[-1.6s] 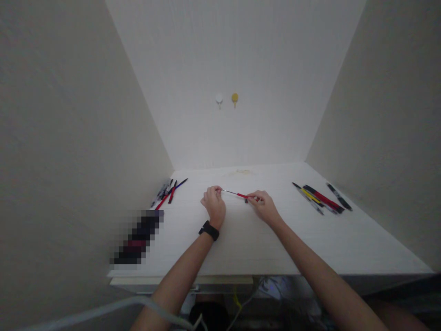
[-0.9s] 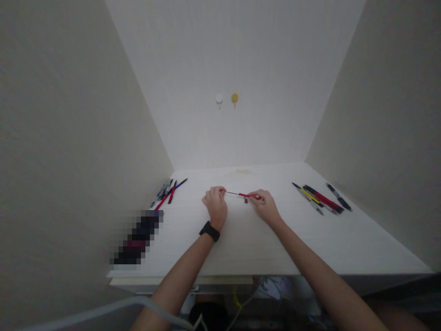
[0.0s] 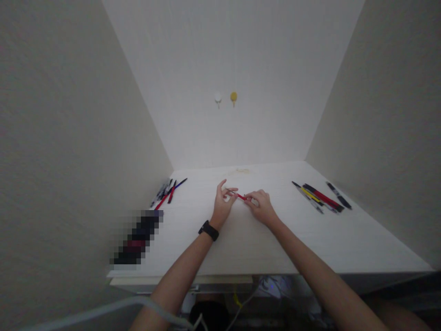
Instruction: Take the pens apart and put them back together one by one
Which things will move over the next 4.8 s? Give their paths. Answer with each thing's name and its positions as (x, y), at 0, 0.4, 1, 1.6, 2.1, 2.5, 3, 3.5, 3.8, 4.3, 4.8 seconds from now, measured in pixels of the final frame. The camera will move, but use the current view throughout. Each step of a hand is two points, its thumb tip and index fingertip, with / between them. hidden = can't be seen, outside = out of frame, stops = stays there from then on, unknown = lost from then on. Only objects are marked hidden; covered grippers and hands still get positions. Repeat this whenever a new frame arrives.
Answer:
black pen grip tip: hidden (222, 193) (224, 193) (219, 189) (217, 188) (218, 188) (217, 188) (218, 188) (220, 189) (228, 191) (232, 193)
left hand: (236, 194)/(227, 181) (222, 199)/(222, 194) (222, 199)/(227, 194) (220, 185)/(219, 189) (217, 185)/(215, 191) (218, 185)/(216, 192) (217, 185)/(216, 192) (218, 185)/(216, 191) (222, 186)/(218, 192) (235, 192)/(231, 196) (228, 188)/(231, 189)

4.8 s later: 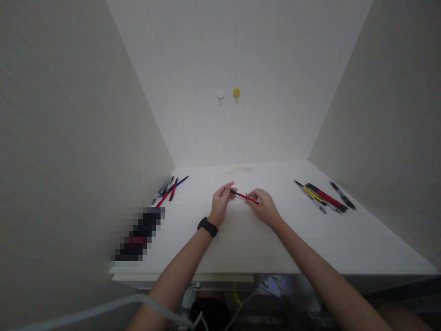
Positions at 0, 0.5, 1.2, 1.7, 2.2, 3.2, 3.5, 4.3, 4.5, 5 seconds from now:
left hand: (230, 186)/(232, 187) (236, 190)/(234, 192) (238, 191)/(240, 191) (238, 192)/(241, 192) (236, 190)/(237, 191) (235, 189)/(234, 193) stops

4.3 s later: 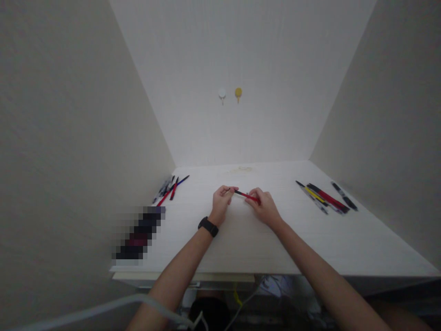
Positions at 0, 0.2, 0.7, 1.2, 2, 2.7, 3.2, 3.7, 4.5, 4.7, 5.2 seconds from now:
red pen barrel with refill: (250, 197) (251, 197) (250, 197) (248, 195) (249, 198) (247, 197) (243, 195) (237, 192) stops
black pen grip tip: (238, 192) (238, 192) (238, 191) (238, 192) (239, 192) (236, 191) (231, 189) (223, 188) stops
left hand: (235, 188)/(232, 194) (236, 190)/(233, 194) (235, 189)/(233, 193) (235, 188)/(232, 194) (236, 189)/(236, 192) (237, 189)/(236, 191) (231, 186)/(230, 189) (221, 183)/(218, 191) stops

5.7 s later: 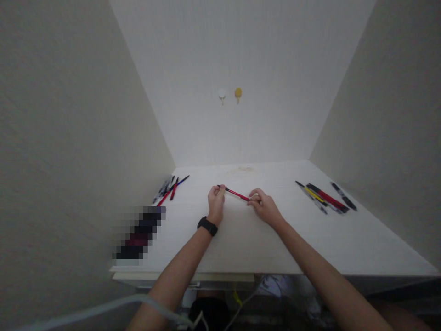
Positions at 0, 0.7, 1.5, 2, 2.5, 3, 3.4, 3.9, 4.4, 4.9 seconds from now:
red pen barrel with refill: (238, 195) (240, 196) (295, 192) (308, 192) (313, 198) stops
black pen grip tip: (225, 188) (230, 188) (290, 185) (301, 186) stops
small black pen end cap: (252, 200) hidden hidden hidden (323, 210) stops
red pen with black ends: (174, 188) (174, 188) (174, 188) (174, 188) (174, 188) (174, 188) (174, 188) (172, 203) (178, 178) (187, 178)
left hand: (225, 184)/(222, 192) (230, 185)/(229, 191) (231, 186)/(238, 195) (232, 186)/(239, 195) (231, 185)/(238, 196) (232, 189)/(231, 194) (191, 188)/(183, 186) (189, 187)/(186, 185) (191, 184)/(186, 181) (187, 186)/(191, 180)
right hand: (251, 202)/(250, 198) (246, 202)/(246, 204) (299, 199)/(302, 200) (310, 198)/(313, 201) (284, 200)/(285, 205) (264, 191)/(270, 199) stops

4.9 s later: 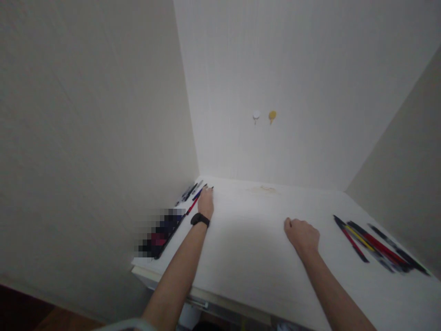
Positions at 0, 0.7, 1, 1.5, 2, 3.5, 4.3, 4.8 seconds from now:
red pen with black ends: (211, 188) (216, 193) (221, 193) (233, 195) (245, 199) (284, 222) (284, 233) (281, 229)
left hand: (209, 195)/(213, 191) (211, 197)/(217, 196) (214, 199)/(224, 196) (221, 203)/(234, 199) (237, 200)/(241, 197) (262, 205)/(263, 207) (266, 209)/(272, 213) (261, 208)/(263, 212)
right hand: (289, 219)/(293, 229) (289, 219)/(293, 229) (288, 219)/(293, 229) (288, 219)/(292, 228) (288, 219)/(291, 227) (284, 208)/(280, 213) (271, 222)/(265, 224) (269, 222)/(265, 232)

